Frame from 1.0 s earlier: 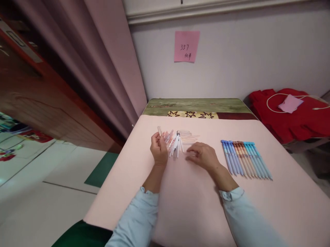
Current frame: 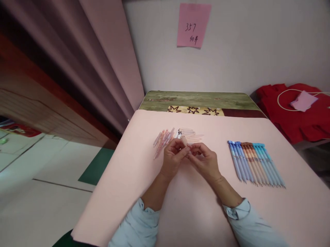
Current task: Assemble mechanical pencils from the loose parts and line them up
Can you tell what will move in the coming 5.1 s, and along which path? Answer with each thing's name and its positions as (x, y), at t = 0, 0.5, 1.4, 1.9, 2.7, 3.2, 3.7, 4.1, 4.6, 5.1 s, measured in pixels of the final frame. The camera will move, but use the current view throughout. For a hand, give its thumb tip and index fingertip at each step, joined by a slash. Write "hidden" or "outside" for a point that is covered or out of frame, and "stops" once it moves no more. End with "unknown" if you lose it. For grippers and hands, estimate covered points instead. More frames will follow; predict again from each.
pink mechanical pencil: (186, 145) (183, 149) (225, 151) (213, 168) (206, 155) (227, 155) (228, 154) (226, 158) (232, 162) (232, 162)
left hand: (190, 148)/(186, 147) (180, 141)/(173, 133) (172, 149)/(159, 135) (163, 170)/(162, 166) (155, 163)/(156, 162) (155, 163)/(156, 162) (155, 163)/(156, 162) (155, 164)/(156, 162) (155, 165)/(156, 164) (157, 145)/(158, 143)
right hand: (187, 154)/(189, 149) (194, 149)/(188, 149) (226, 157)/(226, 157) (216, 179)/(215, 182) (213, 166)/(211, 168) (237, 163)/(236, 164) (233, 161)/(230, 157) (232, 160)/(231, 159) (193, 155)/(190, 155) (188, 152)/(189, 152)

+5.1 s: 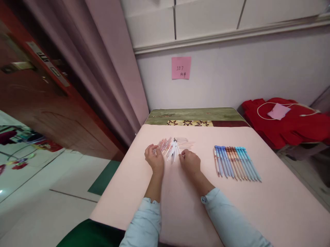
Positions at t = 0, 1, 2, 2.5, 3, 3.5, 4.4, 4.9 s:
thin white pencil refill: (178, 150) (178, 144) (165, 147) (164, 147) (162, 148) (162, 147) (159, 145) (161, 146)
translucent pink lower pencil barrel: hidden hidden hidden hidden hidden (192, 145) (181, 151) (181, 151)
left hand: (157, 148)/(158, 148) (169, 151)/(172, 151) (166, 147)/(165, 145) (165, 149)/(166, 146) (162, 147)/(164, 147) (161, 146)/(163, 145) (159, 145)/(160, 144) (161, 145)/(163, 145)
right hand: (182, 155)/(183, 155) (183, 150)/(182, 147) (203, 143)/(201, 142) (191, 153)/(191, 152) (189, 148)/(191, 140) (194, 147)/(194, 145) (183, 154)/(180, 150) (182, 154)/(180, 151)

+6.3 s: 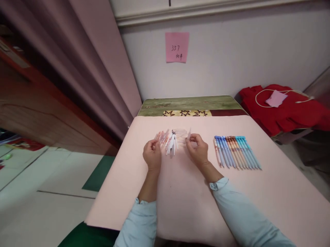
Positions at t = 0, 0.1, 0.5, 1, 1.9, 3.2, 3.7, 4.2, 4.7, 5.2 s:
thin white pencil refill: (190, 134) (190, 133) (188, 134) (186, 134) (181, 136) hidden hidden hidden hidden hidden
translucent pink lower pencil barrel: (188, 142) (188, 141) (188, 141) (187, 141) (191, 140) (180, 145) (179, 146) (178, 147) stops
left hand: (159, 143)/(159, 142) (161, 146)/(163, 145) (168, 148)/(166, 150) (166, 146)/(165, 147) (160, 142)/(161, 141) (167, 142)/(167, 141) (168, 142)/(169, 143) stops
right hand: (188, 140)/(189, 138) (189, 139)/(191, 138) (187, 140)/(189, 138) (186, 139)/(187, 137) (189, 141)/(186, 138) (181, 146)/(182, 144) (182, 145)/(182, 151) (179, 147)/(180, 150) (177, 150)/(179, 146) (178, 148)/(180, 151)

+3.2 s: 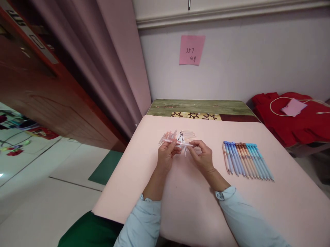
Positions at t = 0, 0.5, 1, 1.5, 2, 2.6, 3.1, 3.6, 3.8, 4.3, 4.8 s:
translucent pink lower pencil barrel: (189, 145) (187, 147) (186, 148) (186, 149) (185, 149) (185, 149) (172, 142) (217, 162) (223, 162) stops
pink upper pencil barrel: (170, 141) (171, 141) (171, 141) (171, 141) (171, 141) (172, 141) (158, 135) (216, 145) (222, 148) stops
left hand: (176, 141)/(176, 141) (178, 141)/(177, 143) (177, 141)/(177, 142) (178, 142)/(177, 143) (178, 142)/(178, 144) (179, 142)/(177, 144) (167, 135)/(163, 132) (222, 149)/(217, 146) (222, 148)/(219, 148) (183, 133)/(182, 131) (163, 141)/(164, 139)
right hand: (190, 147)/(191, 145) (191, 146)/(190, 152) (188, 148)/(188, 151) (185, 150)/(188, 147) (187, 149)/(188, 152) stops

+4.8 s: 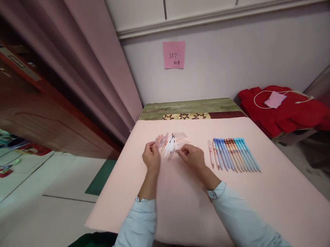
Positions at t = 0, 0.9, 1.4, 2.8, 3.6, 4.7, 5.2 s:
thin white pencil refill: (176, 146) (176, 147) (176, 146) (160, 144) (156, 143) (157, 143) (165, 146)
translucent pink lower pencil barrel: hidden hidden hidden (188, 141) (178, 147) (175, 149) (174, 151)
left hand: (154, 146)/(155, 144) (149, 147)/(150, 145) (153, 146)/(155, 145) (161, 143)/(161, 144) (158, 142)/(158, 144) (160, 143)/(161, 145) (168, 146)/(168, 145)
right hand: (177, 151)/(182, 155) (181, 155)/(183, 159) (182, 153)/(183, 154) (190, 143)/(189, 141) (184, 148)/(183, 148) (178, 150)/(178, 151) (174, 153)/(174, 150)

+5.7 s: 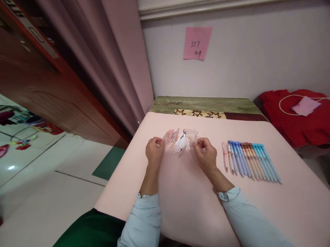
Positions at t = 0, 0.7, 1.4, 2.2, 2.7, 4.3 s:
thin white pencil refill: (196, 135) (189, 135) (185, 140) hidden hidden hidden
translucent pink lower pencil barrel: (196, 144) (198, 143) (195, 145) (188, 145) (187, 144) (187, 147)
pink upper pencil barrel: (164, 139) (165, 134) (167, 141) (170, 139) stops
left hand: (161, 140)/(160, 141) (166, 137)/(164, 135) (170, 138)/(169, 138) (176, 137)/(177, 139) (178, 137)/(178, 140) (180, 139)/(180, 141)
right hand: (195, 144)/(197, 144) (195, 143)/(194, 141) (195, 145)/(192, 143) (190, 146)/(192, 144) (190, 146)/(190, 145) (186, 149)/(190, 148)

